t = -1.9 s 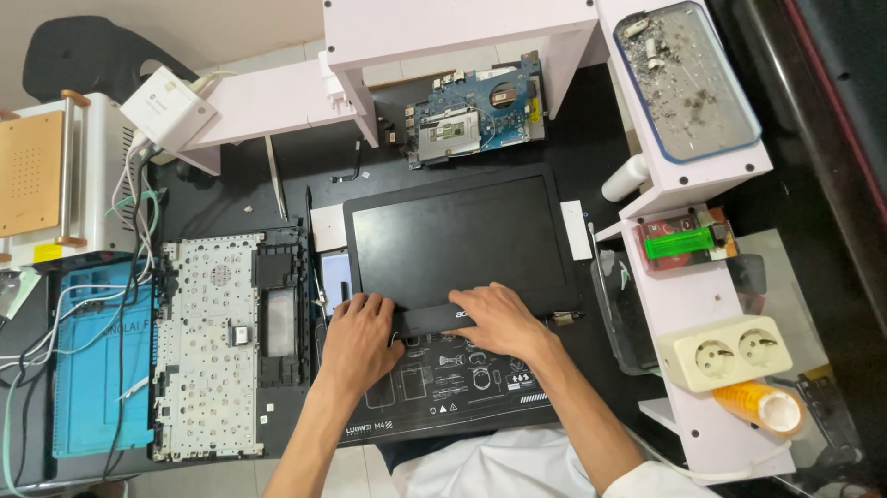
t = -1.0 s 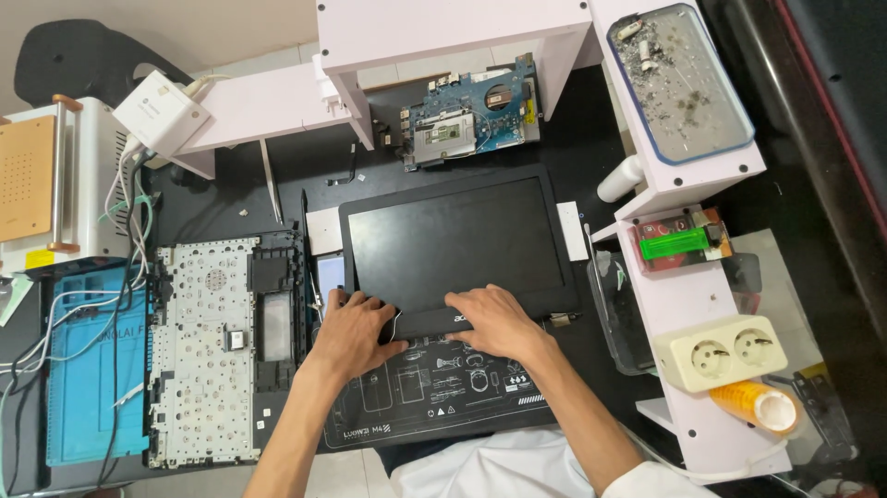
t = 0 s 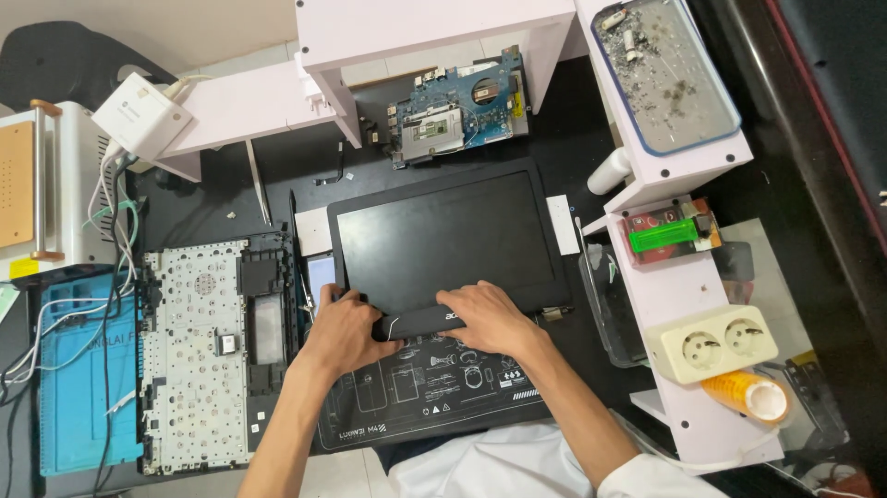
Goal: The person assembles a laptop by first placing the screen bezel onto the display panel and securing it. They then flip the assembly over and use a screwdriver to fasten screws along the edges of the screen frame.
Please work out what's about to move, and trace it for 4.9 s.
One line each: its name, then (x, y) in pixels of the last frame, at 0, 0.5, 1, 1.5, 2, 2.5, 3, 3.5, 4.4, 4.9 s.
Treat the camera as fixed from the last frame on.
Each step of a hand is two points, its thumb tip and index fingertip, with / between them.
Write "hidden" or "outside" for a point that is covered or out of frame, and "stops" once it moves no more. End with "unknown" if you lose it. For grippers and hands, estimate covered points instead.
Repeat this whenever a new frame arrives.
left hand: (398, 347)/(377, 327) (399, 346)/(373, 327) (410, 346)/(391, 306) (512, 324)/(510, 286) (524, 326)/(521, 286) (537, 336)/(537, 328) (536, 333)/(532, 326) (536, 333)/(533, 326) (547, 331)/(552, 314) (536, 332)/(549, 322)
right hand: (444, 338)/(448, 308) (446, 338)/(448, 306) (538, 315)/(547, 290) (549, 323)/(556, 305) (552, 323)/(555, 307) (555, 326)/(558, 305) (549, 326)/(558, 315) (548, 327)/(558, 318) (572, 310)/(556, 345) (571, 308)/(558, 337)

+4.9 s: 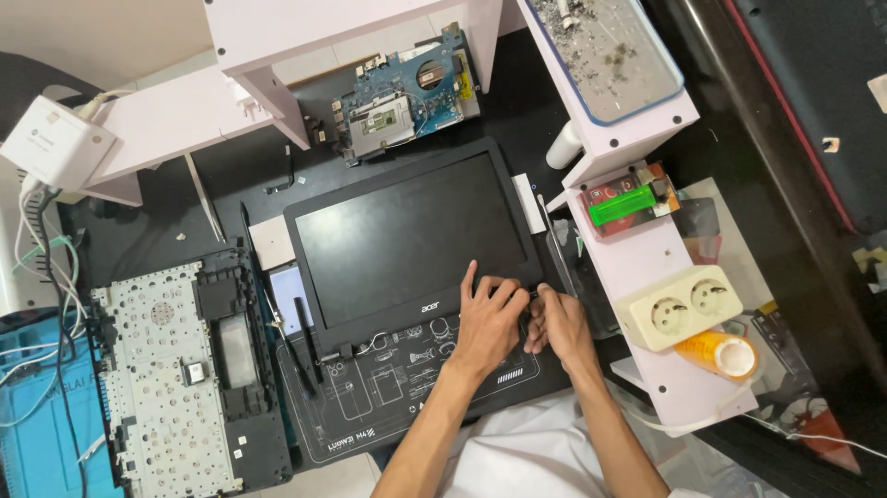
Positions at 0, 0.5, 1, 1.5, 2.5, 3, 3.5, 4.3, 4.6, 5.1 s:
left hand: (512, 314)/(522, 302) (519, 314)/(527, 305) (517, 318)/(527, 310) (521, 318)/(525, 313) (494, 298)/(487, 267) (490, 294)/(478, 260) (492, 304)/(479, 267) (446, 206)/(431, 171) (466, 168)/(454, 146) (442, 162)/(431, 145)
right hand: (545, 285)/(536, 316) (546, 288)/(532, 313) (548, 291)/(536, 316) (549, 293)/(538, 315) (549, 292)/(537, 315) (548, 291)/(546, 325) (549, 234)/(530, 221) (532, 217)/(506, 200) (531, 220)/(508, 192) (533, 209)/(503, 193)

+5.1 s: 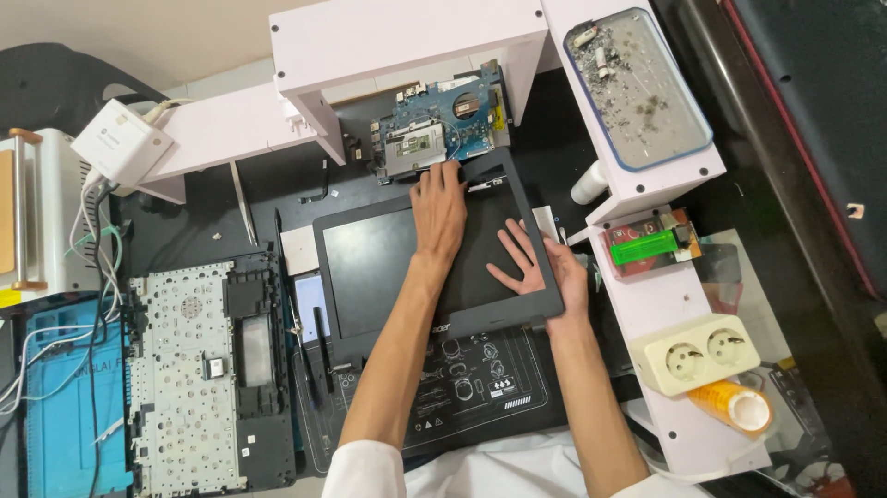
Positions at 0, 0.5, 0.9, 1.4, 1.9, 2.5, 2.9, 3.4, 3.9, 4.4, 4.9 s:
black Acer screen bezel: (437, 257) (436, 258) (435, 261) (433, 259) (432, 261) (432, 263) (430, 265) (428, 265) (406, 246) (380, 287) (238, 362)
left hand: (464, 185)/(455, 168) (434, 199)/(415, 187) (433, 200)/(408, 187) (400, 215)/(381, 200) (399, 213)/(373, 204) (403, 216)/(373, 204) (404, 216)/(373, 201) (375, 223)/(359, 212) (291, 222)/(256, 208) (265, 339)/(256, 318) (189, 493)/(167, 485)
right hand: (551, 241)/(522, 222) (542, 253)/(520, 232) (539, 254)/(517, 233) (538, 257)/(516, 231) (538, 257)/(515, 231) (537, 257)/(516, 233) (535, 257)/(514, 234) (536, 261)/(513, 235) (526, 250)/(511, 239) (508, 245)/(490, 236) (283, 255)/(273, 236)

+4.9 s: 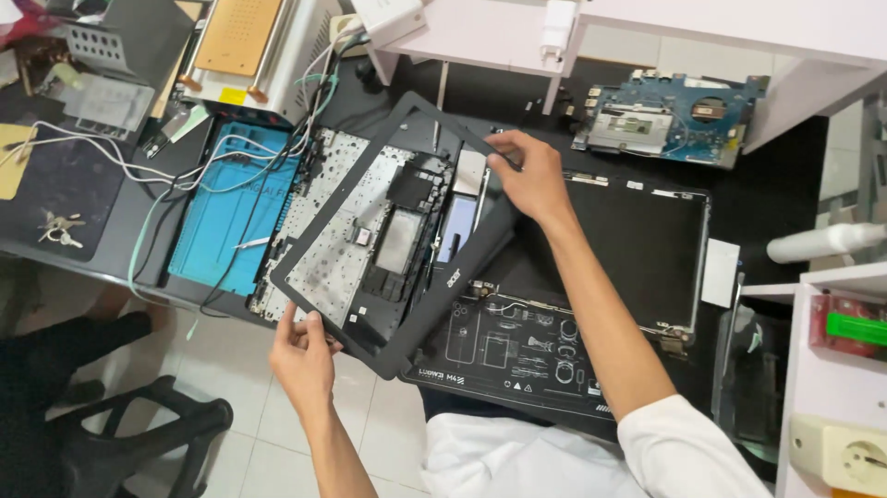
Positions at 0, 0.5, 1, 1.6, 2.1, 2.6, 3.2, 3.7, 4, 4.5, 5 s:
black Acer screen bezel: (402, 232) (338, 238) (349, 229) stops
left hand: (314, 315)/(295, 300) (295, 334)/(260, 326) (339, 314)/(329, 301) (467, 301)/(471, 284) (468, 300)/(466, 295) (466, 304)/(464, 307) (487, 309)/(484, 280) (470, 314)/(494, 283) (469, 316)/(493, 285) (476, 316)/(485, 287) (464, 312)/(469, 299)
right hand: (492, 160)/(492, 138) (410, 153)/(386, 133) (479, 149)/(475, 120) (543, 300)/(546, 270) (534, 303)/(542, 265) (535, 300)/(542, 265) (536, 304)/(544, 266) (592, 316)/(600, 283) (656, 339)/(665, 323) (661, 354)/(672, 344) (678, 362)/(690, 353)

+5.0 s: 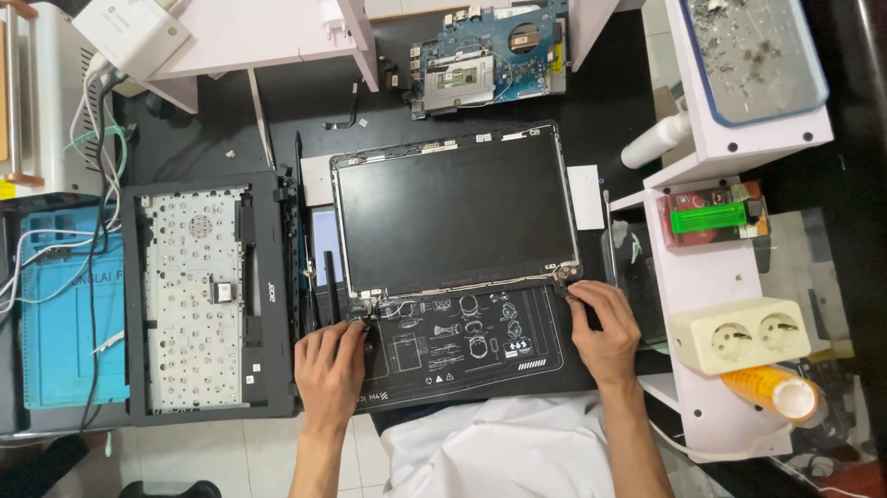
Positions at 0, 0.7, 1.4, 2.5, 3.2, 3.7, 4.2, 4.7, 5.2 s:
black-handled screwdriver: (312, 288) (312, 288) (312, 292) (309, 310) (325, 308) (351, 300) (352, 295) (356, 294) (364, 296)
left hand: (359, 335)/(357, 321) (359, 330)/(360, 328) (310, 314)/(302, 313) (288, 319)/(283, 316) (288, 330)/(300, 311) (324, 332)/(332, 314) (317, 330)/(333, 310) (327, 330)/(335, 313) (331, 342)/(346, 322)
right hand: (572, 296)/(576, 286) (569, 297)/(572, 294) (548, 305)/(548, 291) (390, 293)/(384, 286) stops

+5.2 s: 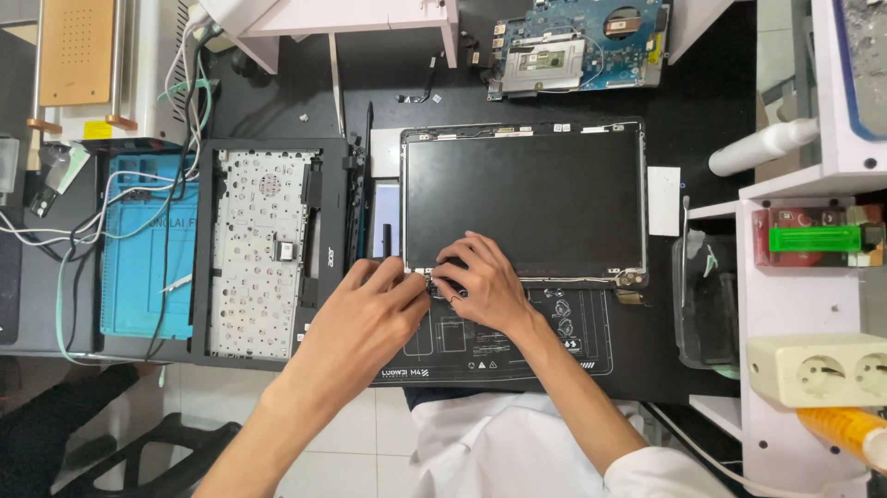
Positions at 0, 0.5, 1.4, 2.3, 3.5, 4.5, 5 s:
left hand: (389, 322)/(406, 303) (388, 322)/(403, 302) (389, 324)/(403, 306) (387, 301)/(401, 284) (388, 297)/(394, 278) (395, 288)/(403, 276) (394, 285)/(401, 271)

